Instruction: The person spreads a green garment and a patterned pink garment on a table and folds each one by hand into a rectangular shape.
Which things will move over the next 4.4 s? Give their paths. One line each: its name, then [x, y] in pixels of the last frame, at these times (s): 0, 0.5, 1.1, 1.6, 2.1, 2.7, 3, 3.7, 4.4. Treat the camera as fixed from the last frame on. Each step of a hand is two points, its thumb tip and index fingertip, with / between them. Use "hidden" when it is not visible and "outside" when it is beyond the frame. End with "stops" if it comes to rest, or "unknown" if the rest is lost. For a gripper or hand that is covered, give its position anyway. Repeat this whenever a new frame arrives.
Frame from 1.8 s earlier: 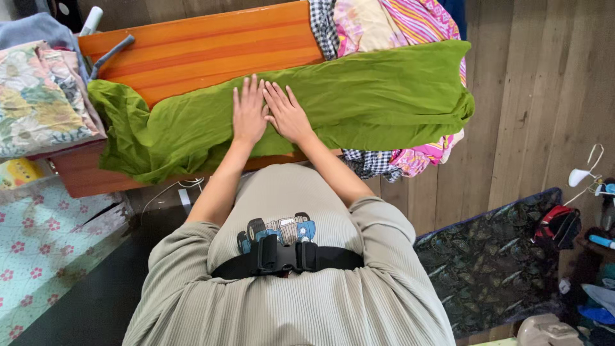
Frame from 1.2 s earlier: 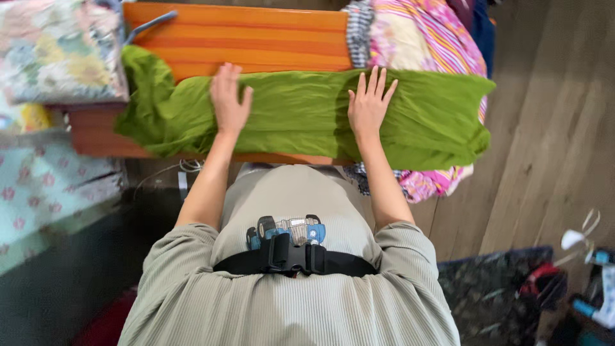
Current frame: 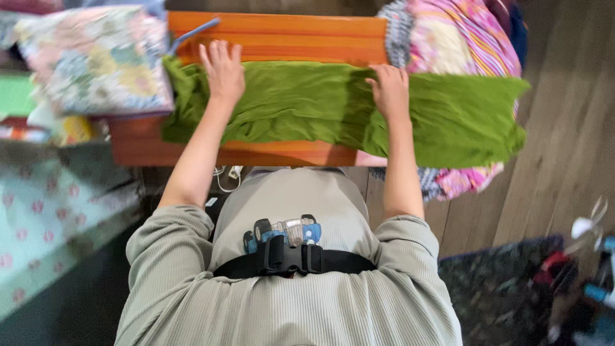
green garment: [341, 106] [352, 120] [376, 129] [375, 134] [368, 119] [346, 116] [339, 116] [332, 123] [343, 122]
left hand: [236, 69]/[234, 48] [395, 112]/[410, 92] [448, 121]/[450, 100] [445, 125]/[453, 105] [398, 89]/[400, 73] [252, 98]/[238, 79] [202, 125]/[179, 120] [201, 132]/[207, 125] [215, 170]/[214, 164]
right hand: [369, 81]/[373, 68] [501, 122]/[514, 117] [473, 118]/[497, 100] [480, 131]/[485, 109] unknown

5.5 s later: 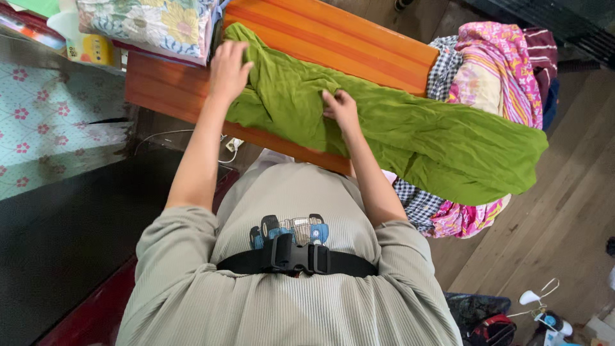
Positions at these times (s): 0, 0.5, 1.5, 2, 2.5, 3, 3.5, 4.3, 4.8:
green garment: [375, 125] [374, 123] [382, 102] [387, 115] [387, 115] [380, 112] [407, 130] [345, 101] [339, 89]
left hand: [251, 65]/[246, 47] [267, 91]/[262, 74] [301, 42]/[298, 27] [352, 89]/[352, 48] [401, 96]/[409, 60] [496, 200]/[523, 188] [519, 186]/[524, 175] [381, 120]/[382, 117] [326, 68]/[310, 56]
right hand: [323, 95]/[328, 97] [318, 102]/[316, 95] [440, 81]/[444, 78] [357, 98]/[379, 74] [506, 164]/[508, 160] [518, 195]/[503, 190] [543, 202]/[546, 198] [452, 151]/[470, 139] [409, 116]/[419, 102]

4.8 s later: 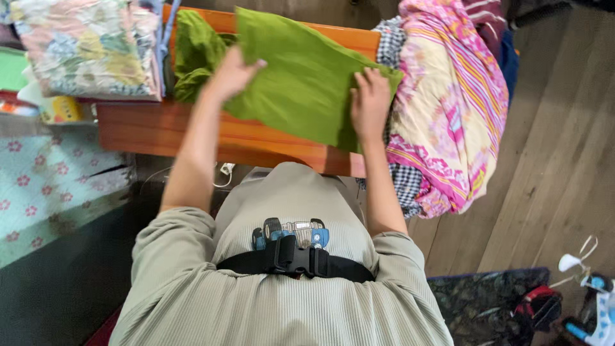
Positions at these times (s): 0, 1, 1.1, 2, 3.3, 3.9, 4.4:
left hand: [264, 64]/[248, 57] [275, 69]/[282, 45] [269, 69]/[270, 44] [256, 75]/[265, 37] [220, 127]/[220, 110] [283, 86]/[269, 55] [233, 51]/[213, 35]
right hand: [356, 90]/[361, 75] [278, 79]/[277, 57] [283, 82]/[284, 59] [344, 88]/[351, 65] [349, 134]/[348, 125] [286, 83]/[289, 57] [363, 51]/[375, 32]

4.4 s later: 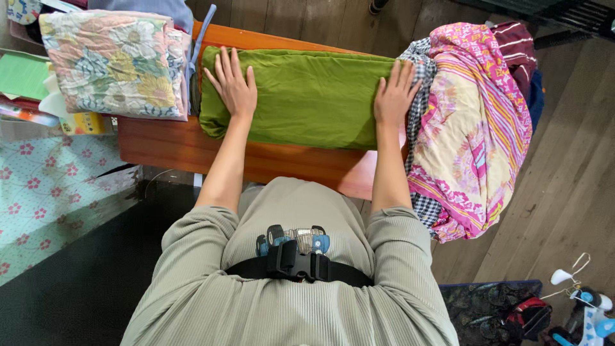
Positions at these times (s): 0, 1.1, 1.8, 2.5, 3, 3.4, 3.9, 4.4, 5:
green garment: [303, 98] [303, 98] [326, 102] [292, 81] [292, 92] [298, 109] [292, 103] [295, 113] [250, 128]
left hand: [249, 63]/[230, 46] [261, 81]/[251, 60] [332, 133]/[332, 105] [313, 152]/[313, 137] [288, 130]/[289, 132] [269, 111]/[258, 92] [282, 90]/[274, 65] [257, 100]/[240, 86] [207, 124]/[209, 113]
right hand: [382, 76]/[397, 58] [349, 96]/[360, 76] [412, 114]/[414, 105] [248, 77]/[253, 44] [317, 98]/[335, 75] [336, 89]/[349, 75] [280, 109]/[279, 85] [331, 104]/[348, 85] [275, 124]/[272, 113]

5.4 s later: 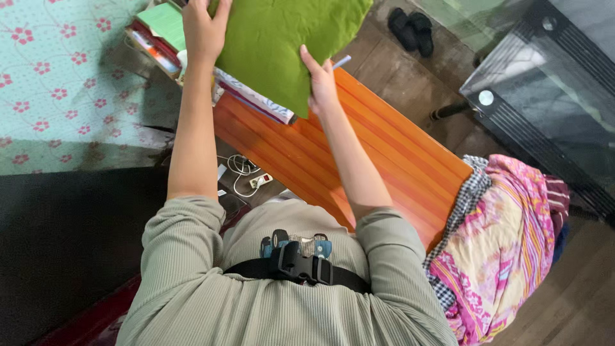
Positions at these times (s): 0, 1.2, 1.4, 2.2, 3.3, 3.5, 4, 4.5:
pink and cream patterned garment: [495, 245] [495, 245] [495, 245] [495, 245] [420, 149] [425, 130] [423, 126] [425, 139]
left hand: [231, 0]/[220, 2] [308, 23]/[299, 1] [365, 49]/[369, 33] [472, 206]/[481, 206] [451, 109]/[460, 113] [468, 84]/[490, 91] [507, 100]/[551, 99] [479, 107]/[522, 109]
right hand: [305, 52]/[303, 46] [335, 81]/[333, 75] [390, 103]/[388, 95] [484, 226]/[497, 226] [501, 231]/[503, 228] [490, 220]/[498, 214] [379, 206]/[423, 200] [481, 237]/[480, 219]

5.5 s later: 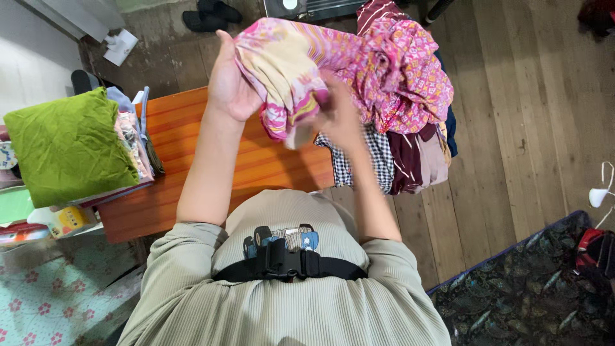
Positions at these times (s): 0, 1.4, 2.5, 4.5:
pink and cream patterned garment: [332, 75] [341, 82] [346, 85] [328, 86]
left hand: [220, 29]/[277, 29] [289, 118]/[291, 89] [304, 112]/[301, 105] [209, 73]/[223, 74]
right hand: [316, 116]/[330, 83] [314, 47]/[305, 52] [317, 98]/[312, 90] [321, 94]/[329, 75]

